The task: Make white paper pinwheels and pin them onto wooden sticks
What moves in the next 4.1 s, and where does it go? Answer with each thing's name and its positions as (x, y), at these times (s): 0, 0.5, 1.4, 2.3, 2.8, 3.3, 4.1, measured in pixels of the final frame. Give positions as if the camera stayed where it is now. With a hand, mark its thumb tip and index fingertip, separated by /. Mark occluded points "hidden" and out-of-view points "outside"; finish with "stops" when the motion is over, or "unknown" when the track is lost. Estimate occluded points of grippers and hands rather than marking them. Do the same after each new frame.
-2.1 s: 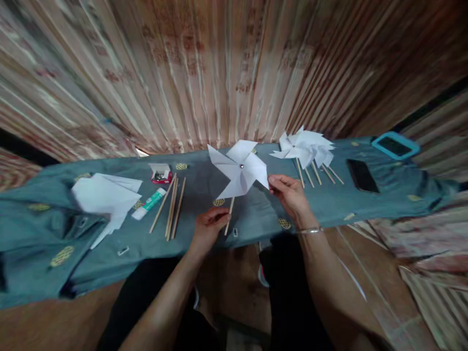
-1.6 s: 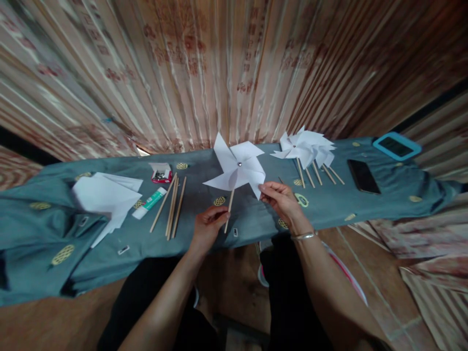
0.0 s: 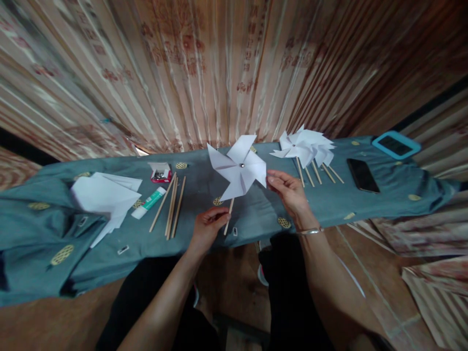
white paper pinwheel on a wooden stick: (241, 170) (240, 169) (241, 169) (241, 166) (287, 143) (285, 147) (283, 151)
left hand: (232, 215)/(229, 212) (232, 214)/(229, 211) (234, 215)/(232, 212) (245, 213)/(242, 210) (243, 214)/(241, 212) (241, 214)/(241, 211) (229, 215)/(231, 216)
right hand: (267, 179)/(268, 173) (261, 186)/(261, 188) (244, 196)/(243, 200) (238, 200)/(241, 203) (282, 169)/(284, 171) unknown

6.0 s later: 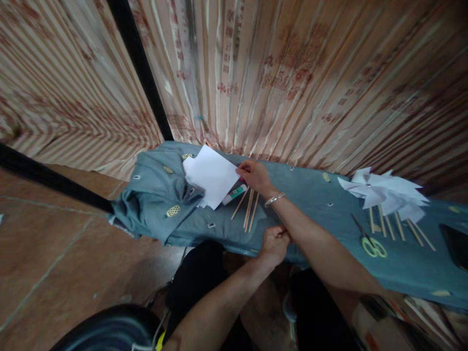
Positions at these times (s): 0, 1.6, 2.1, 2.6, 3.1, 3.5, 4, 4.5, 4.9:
white paper square: hidden hidden hidden (208, 189) (256, 156) (323, 215) (315, 225) (312, 224) (322, 228)
right hand: (237, 171)/(237, 172) (220, 200)/(221, 197) (214, 193)/(216, 195) (214, 183)/(225, 193) (282, 151)/(281, 157) (341, 240)/(335, 240) (331, 229)/(327, 229) (322, 215)/(317, 216) (333, 222)/(328, 224)

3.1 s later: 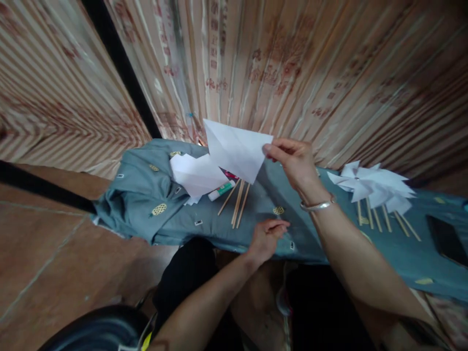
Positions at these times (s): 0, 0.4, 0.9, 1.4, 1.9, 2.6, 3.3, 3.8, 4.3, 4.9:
white paper square: (238, 151) (308, 209) (302, 219) (300, 218) (309, 222) (299, 221) stops
left hand: (288, 225)/(291, 226) (286, 236)/(284, 233) (284, 234)/(288, 220) (287, 228)/(286, 220) (286, 222)/(288, 213) (293, 252)/(299, 233) (291, 253)/(296, 233) (290, 252)/(296, 232) (285, 249)/(295, 233) (282, 248)/(292, 230)
right hand: (264, 145)/(264, 151) (324, 233)/(318, 233) (317, 223)/(314, 222) (310, 209)/(305, 211) (319, 216)/(315, 217) (307, 214)/(308, 216) (307, 213)/(307, 214) (298, 224)/(300, 209) (298, 226)/(305, 212) (331, 241)/(338, 226)

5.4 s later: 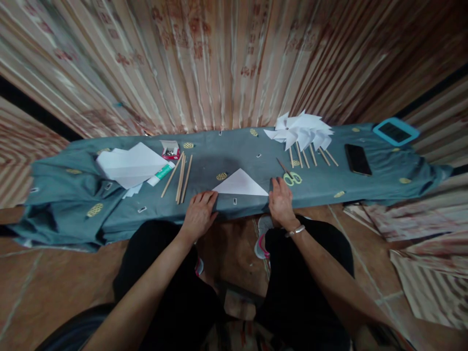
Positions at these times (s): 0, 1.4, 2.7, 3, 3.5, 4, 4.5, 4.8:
white paper square: (240, 184) (234, 182) (223, 192) (223, 191) (219, 194) stops
left hand: (215, 210)/(218, 193) (224, 198)/(231, 194) (208, 201)/(208, 190) (214, 205)/(224, 195) (230, 216)/(231, 198) stops
right hand: (271, 192)/(273, 180) (231, 204)/(228, 203) (239, 187)/(242, 192) (239, 188)/(242, 192) (237, 187)/(239, 190) (236, 187)/(239, 190) (234, 185)/(240, 188) (232, 194)/(241, 179)

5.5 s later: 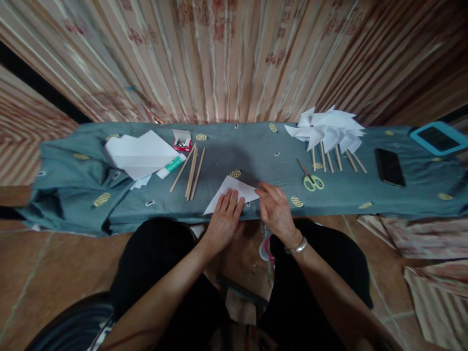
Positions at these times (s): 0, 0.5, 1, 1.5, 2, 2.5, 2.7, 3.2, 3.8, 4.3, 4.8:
white paper square: (232, 193) (232, 194) (239, 190) (240, 192) (237, 191) (239, 192) (241, 168) (247, 176) (252, 175) (254, 161) (251, 147)
left hand: (237, 217)/(243, 199) (234, 216)/(243, 199) (235, 214)/(246, 199) (210, 228)/(217, 207) (206, 229)/(213, 208) (208, 228)/(214, 207) (208, 215)/(199, 192) (218, 171)/(220, 177) (246, 187)/(240, 194) (245, 165)/(240, 166) (240, 153)/(235, 155)
right hand: (262, 199)/(254, 188) (254, 213)/(241, 201) (259, 211)/(248, 200) (260, 212)/(248, 201) (249, 190)/(254, 175) (250, 180)/(247, 180) (257, 172)/(255, 172) (264, 176)/(261, 176) (275, 185)/(270, 185) (284, 181)/(278, 179) (308, 182)/(309, 180)

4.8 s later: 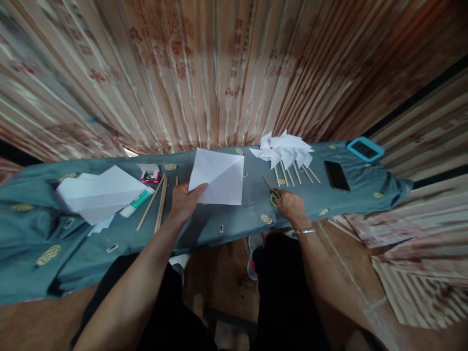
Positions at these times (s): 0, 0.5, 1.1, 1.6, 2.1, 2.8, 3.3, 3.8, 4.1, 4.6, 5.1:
white paper square: (218, 177) (210, 176) (187, 163) (191, 169) (188, 171) (190, 170) (201, 175) stops
scissors with light green handles: (273, 194) (252, 199) (239, 215) (239, 205) (234, 213) (231, 221) stops
left hand: (207, 184)/(204, 186) (195, 181)/(195, 182) (179, 176)/(175, 173) (181, 181)/(178, 178) (176, 183)/(175, 179) (177, 183)/(174, 182) (189, 186)/(185, 182) stops
right hand: (276, 200)/(277, 197) (251, 207)/(249, 199) (241, 219)/(235, 212) (241, 205)/(240, 208) (232, 218)/(230, 212) (232, 226)/(224, 219) stops

